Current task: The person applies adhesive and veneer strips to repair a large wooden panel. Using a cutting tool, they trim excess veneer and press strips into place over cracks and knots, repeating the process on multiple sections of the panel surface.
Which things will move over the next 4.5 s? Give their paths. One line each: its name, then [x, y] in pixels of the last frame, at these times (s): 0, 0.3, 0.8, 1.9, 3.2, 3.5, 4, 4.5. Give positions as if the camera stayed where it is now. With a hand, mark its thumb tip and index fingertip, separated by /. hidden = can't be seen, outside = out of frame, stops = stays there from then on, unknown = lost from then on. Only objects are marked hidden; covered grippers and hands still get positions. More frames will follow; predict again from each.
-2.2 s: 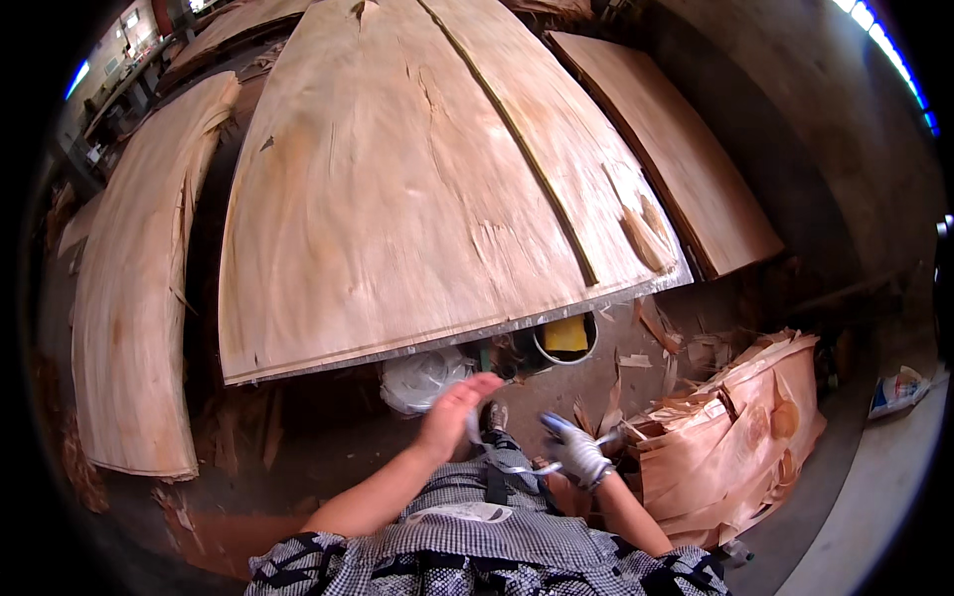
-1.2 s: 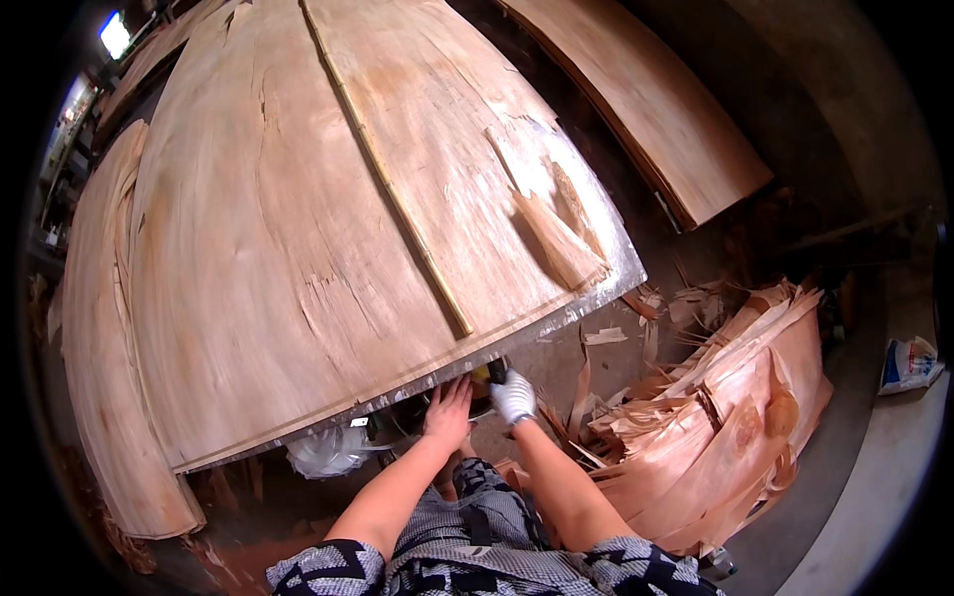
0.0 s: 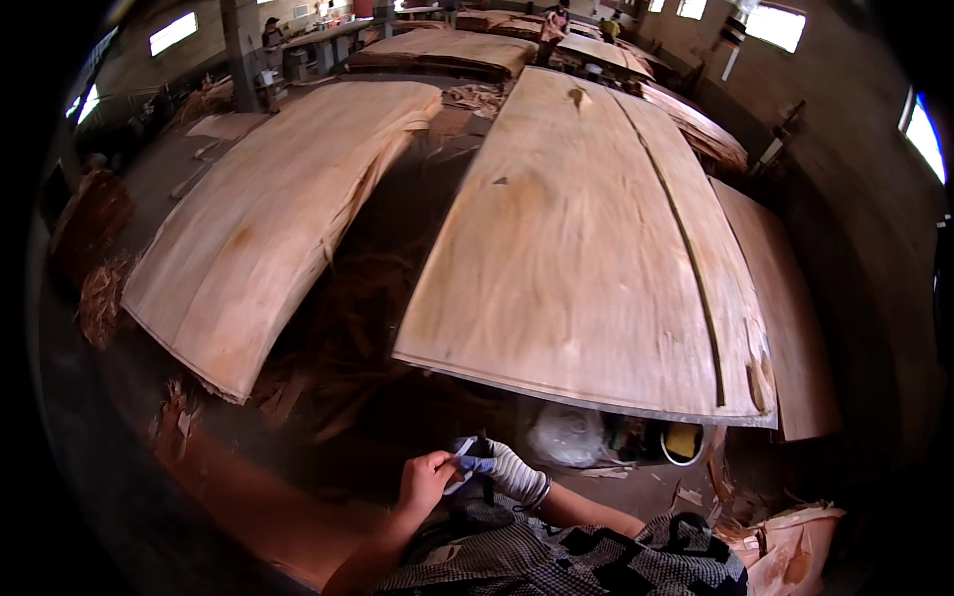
long white tape strip: [462, 465] [383, 392] [344, 261] [467, 133] hidden hidden [524, 84] [541, 84]
small black cutting knife: [481, 446] [428, 337] [355, 241] [481, 123] hidden hidden hidden [569, 95]
left hand: [456, 462]/[459, 463] [351, 430]/[350, 407] [246, 465]/[246, 470] [347, 190]/[342, 197] [572, 102]/[575, 105] [574, 86]/[575, 86] [563, 99]/[572, 99] [560, 96]/[570, 97]
right hand: [462, 464]/[457, 453] [412, 340]/[408, 343] [350, 244]/[351, 241] [480, 122]/[480, 123] [510, 103]/[509, 104] [515, 96]/[514, 98] [543, 92]/[543, 93] [567, 94]/[570, 97]

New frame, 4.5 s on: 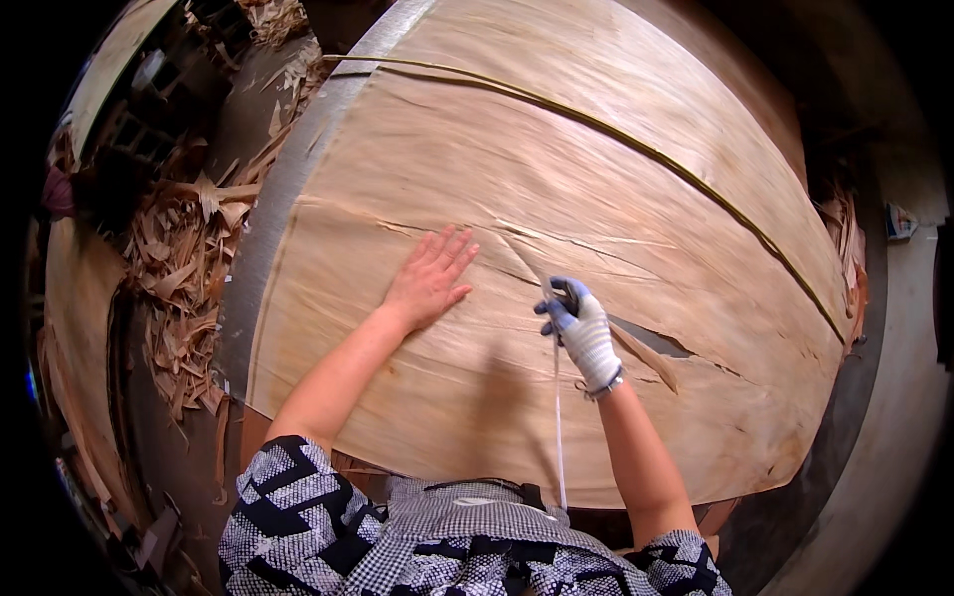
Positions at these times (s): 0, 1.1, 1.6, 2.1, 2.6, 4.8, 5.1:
long white tape strip: [559, 425] [510, 369] [507, 368] [533, 394] [548, 375] [658, 450] [694, 434]
small black cutting knife: [558, 294] [481, 240] [478, 265] [569, 275] [607, 266] [732, 404] [748, 435]
left hand: [468, 288]/[475, 247] [428, 270]/[431, 226] [434, 271]/[444, 238] [466, 285]/[479, 253] [536, 265]/[537, 218] [625, 364]/[640, 334] [634, 369]/[651, 336]
right hand: [552, 302]/[549, 286] [463, 249]/[465, 255] [464, 272]/[485, 278] [556, 279]/[552, 283] [591, 264]/[590, 265] [730, 398]/[732, 392] [751, 430]/[750, 427]

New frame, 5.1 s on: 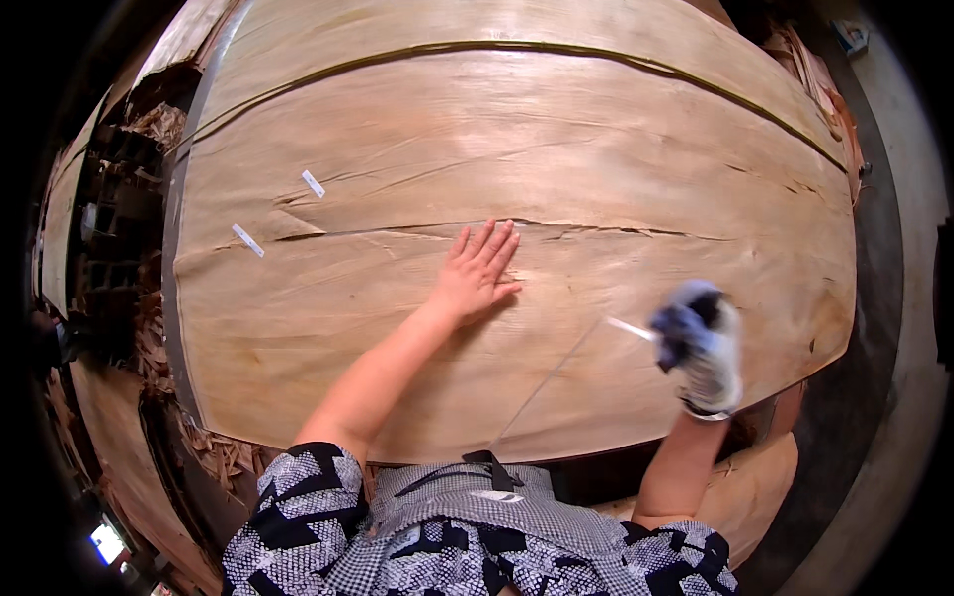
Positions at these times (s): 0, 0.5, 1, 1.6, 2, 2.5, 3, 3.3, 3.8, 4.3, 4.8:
long white tape strip: [584, 340] [605, 339] [619, 338] [640, 367] [673, 429] [676, 442] [699, 466] [710, 462] [807, 415] [843, 364] [862, 318]
small black cutting knife: [689, 316] [609, 344] [527, 277] [686, 425] [765, 462] [712, 484] [733, 492] [741, 486] [834, 416] [869, 378] [889, 308]
left hand: [514, 280]/[515, 234] [484, 300]/[473, 246] [494, 307]/[500, 271] [533, 355]/[556, 325] [541, 367]/[560, 333] [547, 264]/[556, 235] [755, 325]/[765, 316] [781, 326]/[790, 317] [780, 305]/[784, 295] [817, 270]/[812, 272] [829, 285]/[824, 284]
right hand: [691, 306]/[689, 302] [657, 359]/[652, 342] [508, 281]/[515, 290] [679, 412]/[676, 409] [761, 453]/[760, 450] [728, 471]/[724, 472] [747, 482]/[745, 481] [755, 482]/[753, 481] [840, 409]/[837, 409] [873, 376]/[870, 374] [891, 313]/[886, 312]

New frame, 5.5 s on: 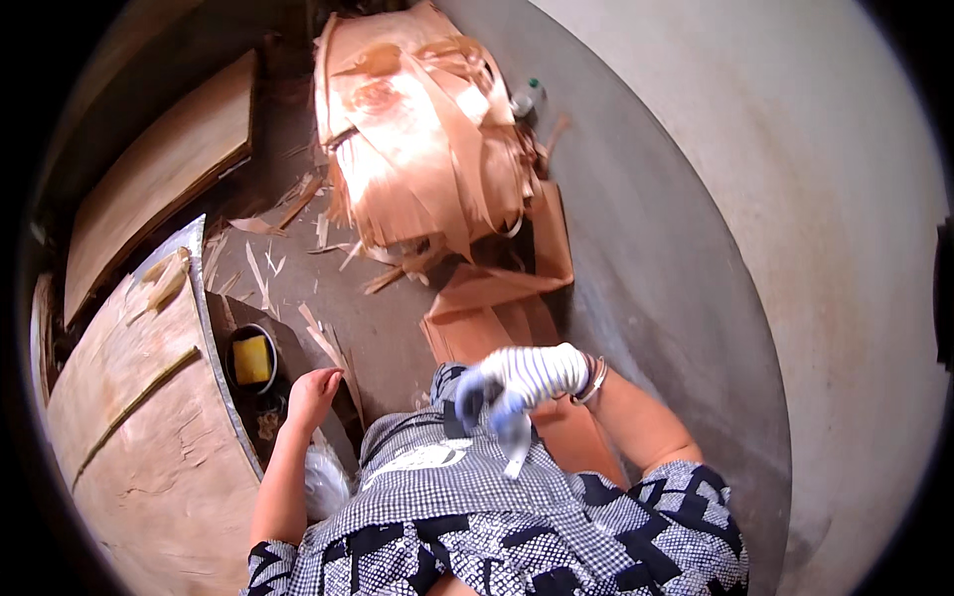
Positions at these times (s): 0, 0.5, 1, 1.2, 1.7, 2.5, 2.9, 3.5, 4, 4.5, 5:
long white tape strip: [517, 454] [341, 557] stops
small black cutting knife: [515, 257] [468, 122] [446, 125] [487, 93] [427, 135] [477, 103] [295, 103] [98, 455] [224, 574] [221, 587] hidden
wide veneer piece with a knot: [402, 167] [402, 167] [401, 153] [427, 126] [423, 126] [161, 357] outside outside outside hidden hidden
narrow curled veneer strip: [417, 63] [417, 63] [417, 63] [417, 63] [417, 63] [424, 83] [308, 100] [118, 355] [205, 497] [212, 528] [205, 533]
left hand: [338, 380]/[338, 376] [327, 360]/[328, 365] [337, 312]/[337, 318] [348, 229]/[348, 233] [399, 127]/[402, 135] [161, 383]/[159, 397] outside outside unknown
right hand: [490, 429]/[466, 406] [455, 129]/[464, 124] [447, 125]/[458, 104] [479, 97]/[485, 93] [430, 131]/[428, 125] [452, 80]/[457, 75] [260, 71]/[261, 72] [100, 473]/[93, 462] [233, 580]/[222, 572] outside/[225, 585] unknown

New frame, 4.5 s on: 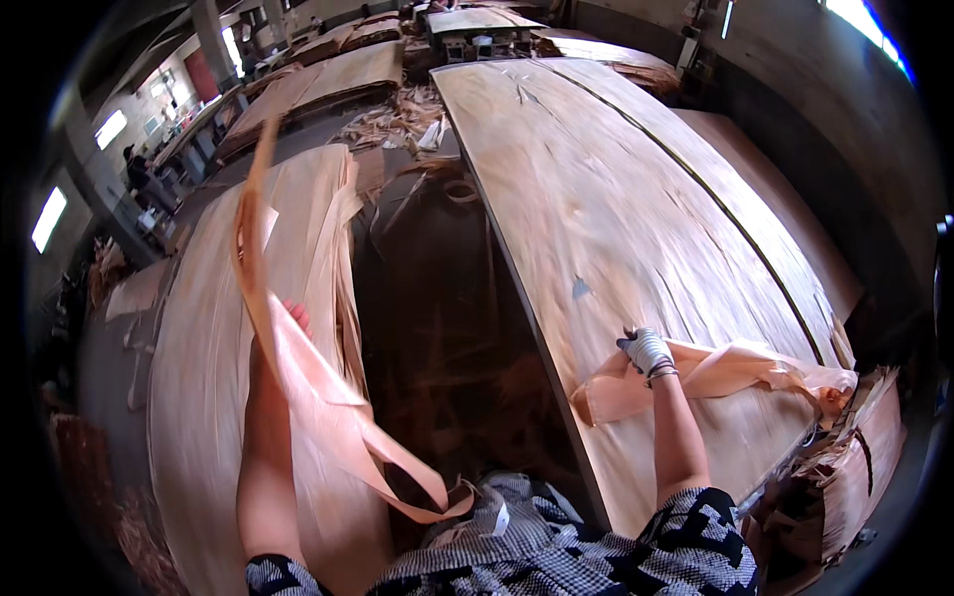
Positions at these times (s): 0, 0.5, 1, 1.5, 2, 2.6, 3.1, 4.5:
small black cutting knife: [629, 337] [416, 266] [524, 151] [520, 125] [534, 135] [526, 136] [553, 151] [503, 99]
wide veneer piece with a knot: [276, 320] [326, 155] [461, 122] [476, 123] [482, 123] [484, 118] [486, 124] [476, 128]
left hand: [253, 312]/[271, 303] [311, 140]/[323, 141] [422, 116]/[421, 117] [435, 125]/[440, 127] [446, 117]/[451, 127] [463, 103]/[461, 109] [499, 124]/[512, 117] [488, 100]/[495, 95]
right hand: [608, 342]/[623, 340] [410, 279]/[410, 255] [523, 148]/[527, 150] [521, 125]/[523, 127] [535, 134]/[538, 135] [528, 135]/[534, 137] [551, 150]/[556, 153] [500, 99]/[505, 100]

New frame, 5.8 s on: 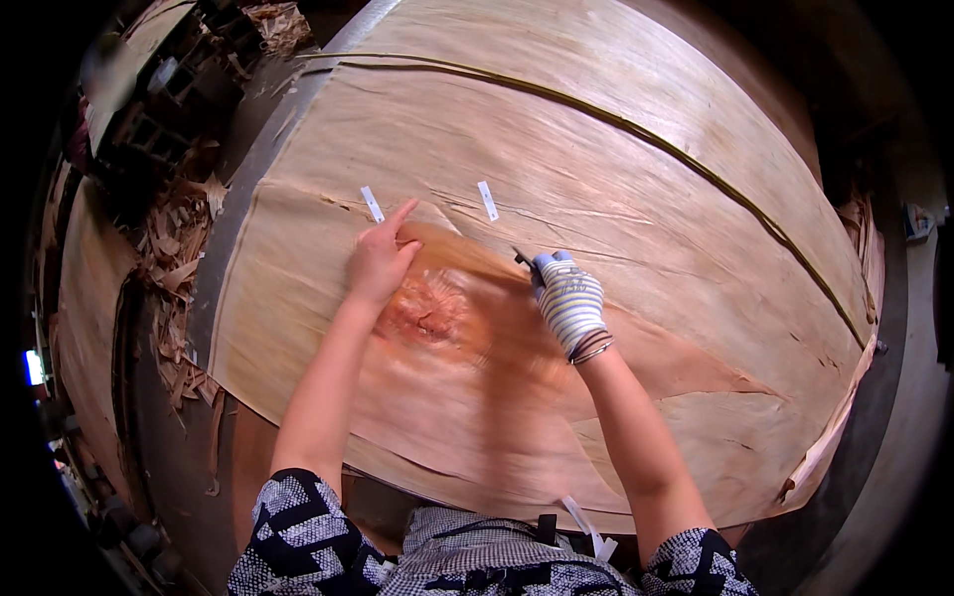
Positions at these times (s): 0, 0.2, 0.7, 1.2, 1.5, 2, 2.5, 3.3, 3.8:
small black cutting knife: [528, 265] [535, 255] [639, 334] [726, 350] [699, 334] [427, 243] [578, 364] [753, 391] [600, 311]
wide veneer piece with a knot: [492, 372] [485, 370] [521, 366] [516, 361] [516, 360] [507, 364] [523, 363] [558, 369] [504, 361]
left hand: [411, 250]/[411, 212] [425, 251]/[421, 204] [447, 281]/[449, 244] [442, 274]/[442, 238] [464, 283]/[464, 243] [419, 253]/[409, 218] [491, 275]/[489, 238] [565, 337]/[584, 305] [592, 342]/[580, 299]
right hand: [541, 277]/[541, 273] [539, 276]/[543, 261] [638, 339]/[641, 328] [727, 362]/[730, 356] [694, 341]/[699, 327] [442, 250]/[451, 248] [599, 372]/[602, 369] [758, 397]/[762, 391] [610, 324]/[613, 311]

